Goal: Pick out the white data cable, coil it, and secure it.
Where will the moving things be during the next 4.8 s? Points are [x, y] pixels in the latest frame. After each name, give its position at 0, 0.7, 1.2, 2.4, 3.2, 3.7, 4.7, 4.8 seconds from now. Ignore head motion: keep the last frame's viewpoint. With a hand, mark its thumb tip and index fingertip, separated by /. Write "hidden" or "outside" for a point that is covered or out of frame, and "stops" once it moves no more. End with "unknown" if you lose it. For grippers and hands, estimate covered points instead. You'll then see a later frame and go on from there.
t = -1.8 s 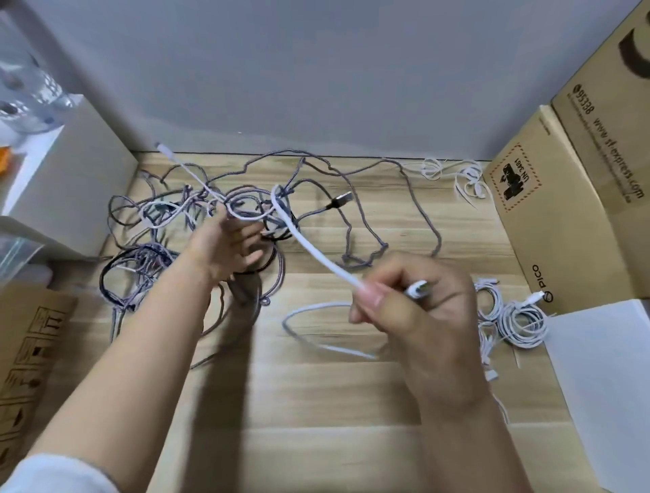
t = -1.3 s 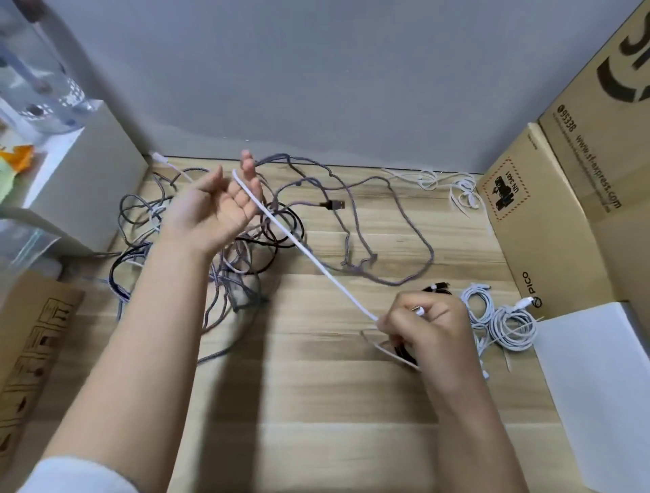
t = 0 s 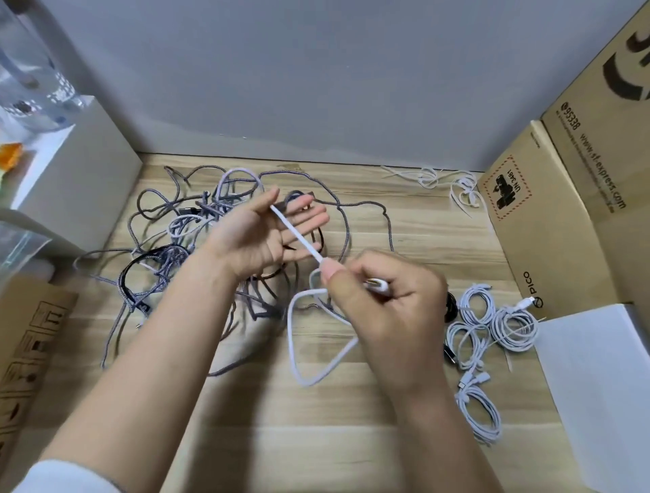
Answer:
white data cable: [313, 290] [293, 284] [287, 316] [296, 318] [333, 311] [331, 319] [346, 286] [343, 280]
tangle of grey and black cables: [218, 244] [218, 253] [218, 245] [232, 259] [237, 267] [227, 269] [228, 255] [219, 236]
left hand: [285, 189]/[314, 202] [306, 219]/[334, 222] [257, 187]/[300, 197] [276, 240]/[289, 269] [239, 245]/[215, 254] [308, 277]/[298, 277] [315, 321]/[317, 302] [304, 291]/[307, 261]
right hand: [325, 260]/[350, 305] [287, 230]/[297, 253] [285, 261]/[312, 295] [288, 265]/[311, 299] [343, 227]/[359, 274] [353, 202]/[365, 261] [421, 205]/[412, 273] [414, 206]/[413, 273]

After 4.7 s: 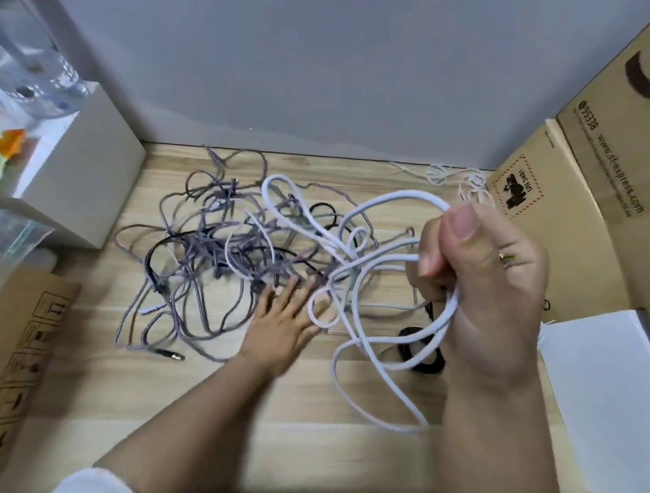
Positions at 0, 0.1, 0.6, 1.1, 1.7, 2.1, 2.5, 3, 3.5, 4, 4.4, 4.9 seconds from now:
white data cable: [366, 290] [364, 284] [349, 320] [321, 347] [334, 355] [322, 351] [328, 347] [310, 330] [324, 329] [311, 335] [310, 338] [320, 329]
tangle of grey and black cables: [234, 249] [225, 230] [225, 222] stops
left hand: [320, 317]/[322, 298] [309, 287]/[312, 257] [304, 260]/[323, 272] [308, 341]/[324, 355] [289, 309]/[297, 316] [245, 293]/[240, 303] [352, 368]/[342, 341] [273, 342]/[247, 316] [356, 365]/[350, 351] [320, 352]/[324, 324] [334, 360]/[328, 324] [345, 371]/[345, 311]
right hand: [448, 208]/[437, 279] [442, 209]/[439, 279] [428, 248]/[406, 298] [344, 314]/[336, 323] [369, 323]/[366, 337] [392, 311]/[385, 325] [379, 303]/[374, 323] [372, 332]/[377, 311] [353, 343]/[354, 324] [351, 330]/[352, 317] [336, 341]/[353, 345] [314, 347]/[340, 351]

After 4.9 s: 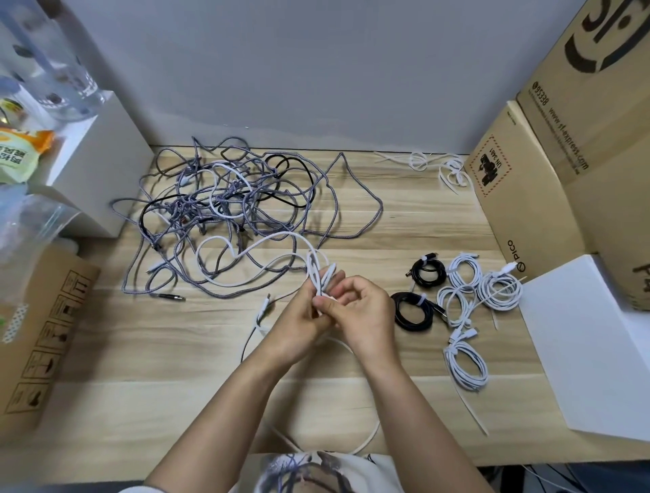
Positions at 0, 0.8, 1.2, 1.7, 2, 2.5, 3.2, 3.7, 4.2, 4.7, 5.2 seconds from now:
white data cable: [313, 285] [309, 285] [309, 285] [318, 296] [314, 314] [335, 310] [318, 314] [336, 317] [341, 308] [353, 330] [321, 279]
left hand: [337, 320]/[335, 269] [243, 259]/[254, 264] [271, 243]/[279, 265] unknown
right hand: [309, 301]/[331, 300] [361, 283]/[358, 292] [358, 304]/[356, 266] [328, 269]/[322, 289] [304, 304]/[316, 327] [321, 299]/[321, 301] [315, 287]/[300, 313] [320, 308]/[347, 333] [376, 306]/[358, 311] [423, 236]/[419, 243] [317, 365]/[316, 354]

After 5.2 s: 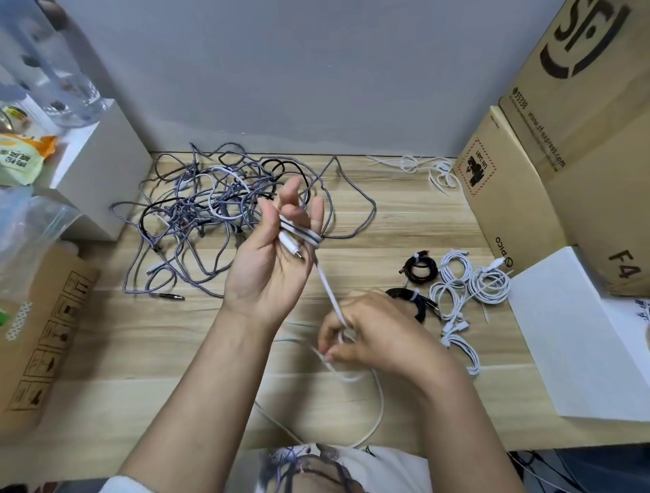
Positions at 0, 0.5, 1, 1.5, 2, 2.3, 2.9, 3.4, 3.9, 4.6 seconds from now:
white data cable: [317, 269] [333, 281] [317, 260] [341, 319] [297, 264] [315, 278] [341, 284] [327, 260] [320, 265] [336, 299]
left hand: [271, 195]/[302, 187] [333, 253]/[340, 210] [325, 263]/[326, 263] [355, 326]/[315, 359] [242, 189]/[275, 177] [330, 246]/[338, 251] [330, 269]/[315, 306] [319, 254]/[332, 261] [314, 240]/[324, 251] [324, 309]/[308, 334]
right hand: [315, 352]/[313, 342] [333, 302]/[329, 297] [322, 287]/[322, 310] [407, 225]/[394, 254] [305, 316]/[330, 336] [317, 313]/[351, 320] [388, 258]/[378, 260] [381, 253]/[360, 271] [324, 316]/[311, 307] [457, 195]/[434, 251]

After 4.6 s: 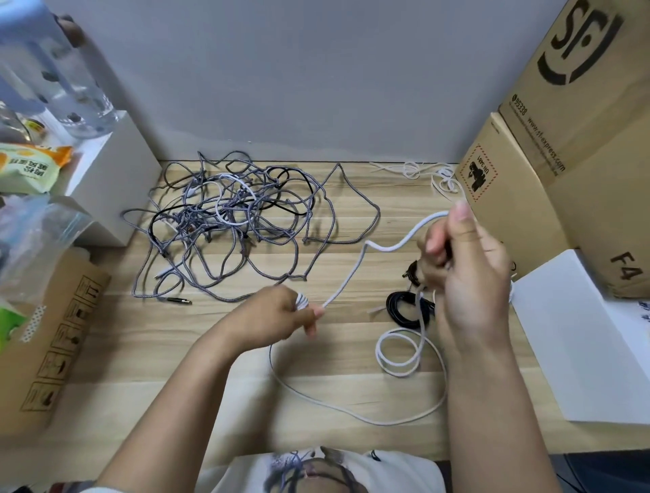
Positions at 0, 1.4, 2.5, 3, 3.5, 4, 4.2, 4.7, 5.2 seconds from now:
white data cable: [340, 300] [342, 312] [340, 304] [317, 265] [316, 277] [324, 290] [310, 245] [280, 245] [322, 266]
left hand: [329, 310]/[314, 336] [342, 289]/[333, 342] [341, 251]/[341, 331] [290, 184]/[311, 180] [336, 251]/[334, 276] [355, 297]/[320, 328] [291, 198]/[301, 224] [240, 194]/[258, 180] [339, 272]/[335, 282]
right hand: [456, 197]/[435, 252] [386, 229]/[391, 267] [328, 279]/[341, 288] [324, 265]/[336, 300] [331, 313]/[355, 325] [353, 264]/[362, 285] [328, 280]/[331, 295] [321, 292]/[310, 317] [368, 257]/[379, 305]

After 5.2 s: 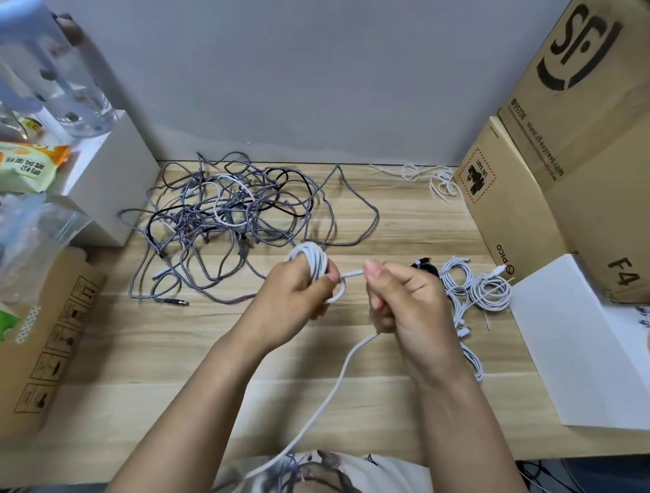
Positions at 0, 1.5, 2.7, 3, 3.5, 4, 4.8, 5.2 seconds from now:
white data cable: [320, 269] [333, 302] [329, 307] [301, 255] [316, 266] [340, 274] [372, 287] [364, 219]
left hand: [338, 275]/[333, 285] [346, 254]/[346, 327] [336, 249]/[349, 328] [292, 214]/[331, 254] [311, 215]/[345, 235] [341, 228]/[358, 294] [367, 265]/[389, 289] [362, 220]/[372, 230]
right hand: [366, 260]/[377, 309] [372, 263]/[381, 289] [352, 275]/[365, 296] [350, 275]/[349, 306] [325, 300]/[321, 303] [329, 293]/[341, 267] [354, 259]/[351, 258] [360, 182]/[364, 202]

